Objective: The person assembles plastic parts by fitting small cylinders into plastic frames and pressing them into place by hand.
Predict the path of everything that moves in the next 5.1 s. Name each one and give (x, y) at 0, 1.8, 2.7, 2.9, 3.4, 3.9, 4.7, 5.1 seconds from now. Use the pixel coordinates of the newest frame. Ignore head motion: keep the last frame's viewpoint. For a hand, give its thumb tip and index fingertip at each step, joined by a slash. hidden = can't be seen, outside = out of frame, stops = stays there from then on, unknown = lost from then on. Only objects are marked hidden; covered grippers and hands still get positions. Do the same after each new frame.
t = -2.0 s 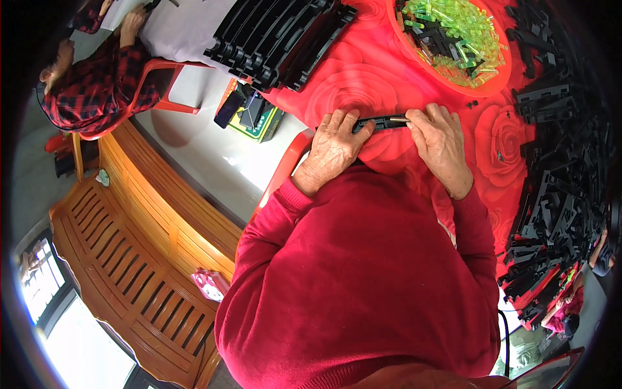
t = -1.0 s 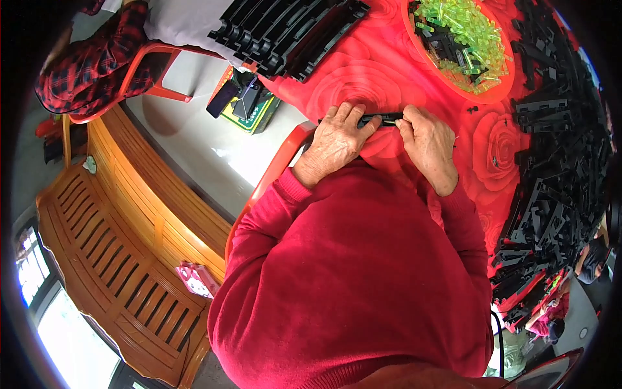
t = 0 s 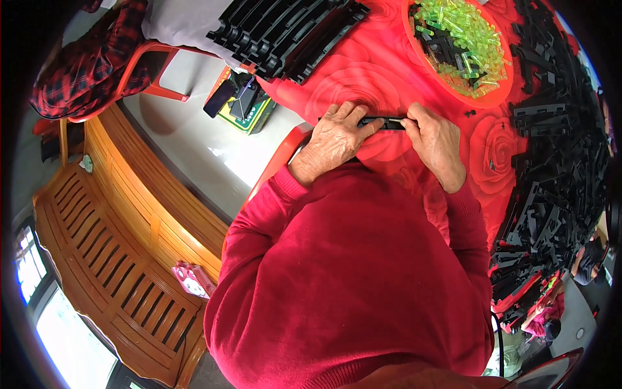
black plastic frame: (377, 123) (381, 122) (385, 121) (386, 121) (385, 121) (381, 121) (319, 28) hidden
thin metal rod tool: hidden hidden hidden hidden hidden hidden (400, 139) (415, 139)
left hand: (363, 134)/(377, 121) (367, 133)/(378, 123) (368, 133)/(383, 123) (367, 133)/(383, 123) (365, 133)/(384, 121) (370, 136)/(380, 123) (325, 53)/(320, 48) (329, 57)/(328, 47)
right hand: (405, 121)/(414, 117) (404, 121)/(408, 119) (407, 125)/(416, 121) (404, 124)/(412, 119) (404, 119)/(409, 115) (401, 118)/(406, 112) (412, 141)/(420, 146) (414, 144)/(420, 141)

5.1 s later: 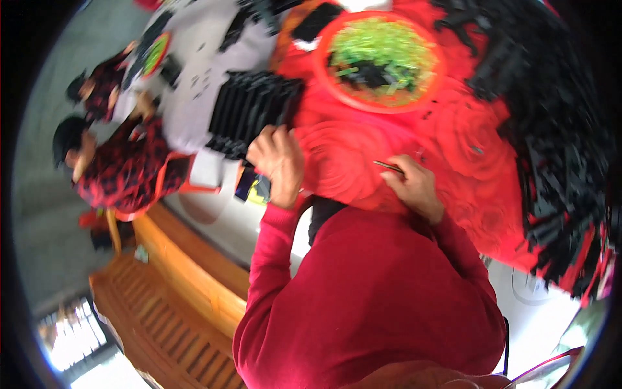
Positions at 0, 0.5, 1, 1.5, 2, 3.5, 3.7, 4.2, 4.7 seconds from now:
black plastic frame: hidden hidden (492, 66) (496, 65) (340, 169) (356, 147) (355, 149) (354, 158) (350, 155)
thin metal rod tool: (387, 166) (466, 101) (489, 53) (513, 57) (359, 182) (396, 65) (400, 61) (385, 139) (369, 145)
small green cylinder: hidden hidden hidden hidden hidden hidden hidden (374, 149) (357, 149)
left hand: (291, 133)/(284, 127) (338, 173)/(335, 174) (345, 174)/(341, 174) (344, 174)/(341, 173) (332, 171)/(313, 150) (343, 165)/(331, 148) (344, 165)/(331, 148) (336, 165)/(329, 152) (346, 167)/(338, 147)
right hand: (388, 171)/(393, 165) (462, 110)/(468, 111) (487, 55)/(507, 61) (504, 64)/(511, 57) (369, 175)/(359, 164) (400, 67)/(404, 62) (398, 62)/(404, 58) (383, 144)/(382, 140) (369, 148)/(367, 140)

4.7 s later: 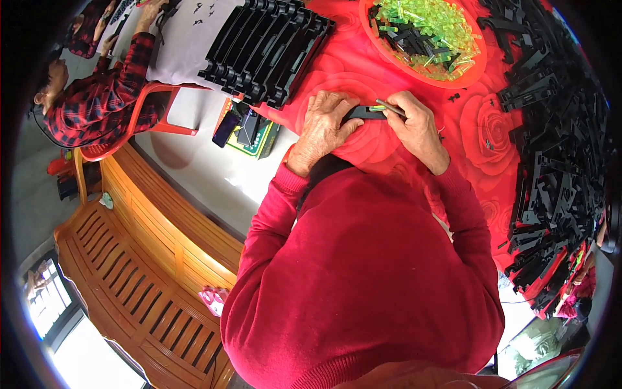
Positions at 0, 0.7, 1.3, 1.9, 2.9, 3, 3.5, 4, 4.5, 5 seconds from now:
thin metal rod tool: (391, 108) (414, 107) (418, 115) (387, 118) (394, 119) (395, 121) (375, 126) (417, 116) (412, 110) (392, 106)
small green cylinder: (377, 109) (391, 110) (392, 119) (369, 119) (373, 116) (372, 117) (372, 117) (371, 117) stops
left hand: (359, 125)/(356, 102) (357, 107)/(350, 98) (356, 117)/(351, 106) (357, 131)/(355, 117) (360, 128)/(361, 118) (360, 128)/(359, 118) (360, 127)/(361, 120) (358, 127)/(356, 115) (351, 134)/(351, 116) (353, 132)/(351, 112)
right hand: (390, 111)/(391, 103) (402, 109)/(404, 105) (403, 116)/(408, 117) (378, 119)/(385, 117) (391, 120)/(392, 110) (392, 122)/(392, 112) (381, 130)/(375, 116) (409, 123)/(408, 116) (406, 111)/(407, 99) (385, 108)/(389, 99)

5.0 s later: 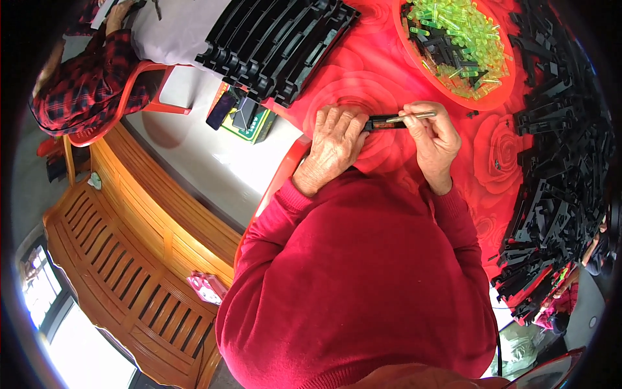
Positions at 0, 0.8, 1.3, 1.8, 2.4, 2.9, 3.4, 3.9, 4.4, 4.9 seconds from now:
black plastic frame: (374, 123) (378, 122) (389, 117) (386, 116) (386, 116) (390, 120) (384, 122) (384, 122) (384, 122) (378, 121)
thin metal rod tool: (412, 117) (384, 127) (480, 116) (455, 52) (446, 51) (466, 48) (413, 157) (419, 168) (415, 173) (429, 112)
small black plastic strip: hidden hidden hidden hidden hidden hidden (405, 135) (405, 150) (401, 161) (397, 121)
left hand: (363, 135)/(365, 115) (365, 132)/(365, 114) (377, 134)/(377, 121) (373, 127)/(375, 119) (374, 126)/(376, 117) (387, 128)/(383, 117) (391, 130)/(395, 140) (389, 143)/(391, 152) (387, 153)/(381, 165) (360, 136)/(359, 124)
right hand: (405, 118)/(410, 110) (375, 128)/(382, 123) (490, 106)/(477, 103) (451, 55)/(458, 55) (443, 59)/(449, 53) (459, 50)/(463, 48) (425, 146)/(419, 139) (419, 158)/(417, 153) (416, 167)/(417, 162) (409, 116)/(415, 121)

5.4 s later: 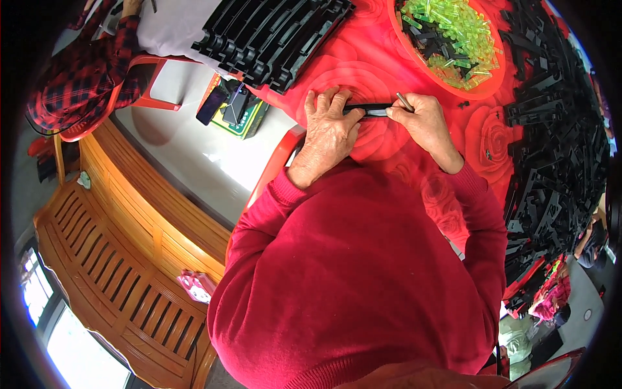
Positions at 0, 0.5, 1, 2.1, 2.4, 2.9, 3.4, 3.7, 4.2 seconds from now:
thin metal rod tool: (404, 102) (398, 100) (395, 99) (376, 99) (497, 209) hidden hidden hidden (375, 126)
small black plastic strip: (379, 113) (374, 112) (374, 112) (363, 109) (373, 107) (375, 108) (377, 107) (375, 110) (368, 113)
left hand: (354, 126)/(359, 111) (356, 125)/(359, 111) (360, 125)/(364, 112) (351, 110)/(350, 97) (349, 109)/(347, 97) (351, 108)/(346, 98) (360, 107)/(354, 97) stops
right hand: (389, 109)/(395, 112) (391, 111)/(398, 111) (390, 111)/(397, 109) (386, 110)/(392, 111) (491, 182)/(491, 182) (497, 264)/(493, 264) (496, 269)/(493, 276) (534, 230)/(535, 225) (383, 134)/(376, 113)

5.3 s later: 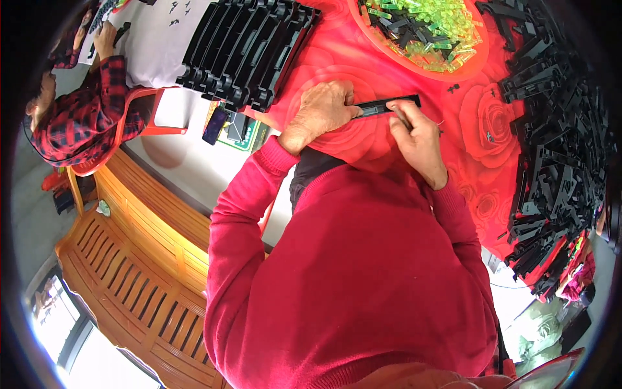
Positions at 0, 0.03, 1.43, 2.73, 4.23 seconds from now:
thin metal rod tool: (403, 119) (407, 117) (411, 100) (403, 103) (409, 97)
right hand: (392, 119)/(390, 106) (395, 116)/(394, 104) (396, 101)/(398, 96) (387, 106)/(388, 104) (393, 99)/(398, 92)

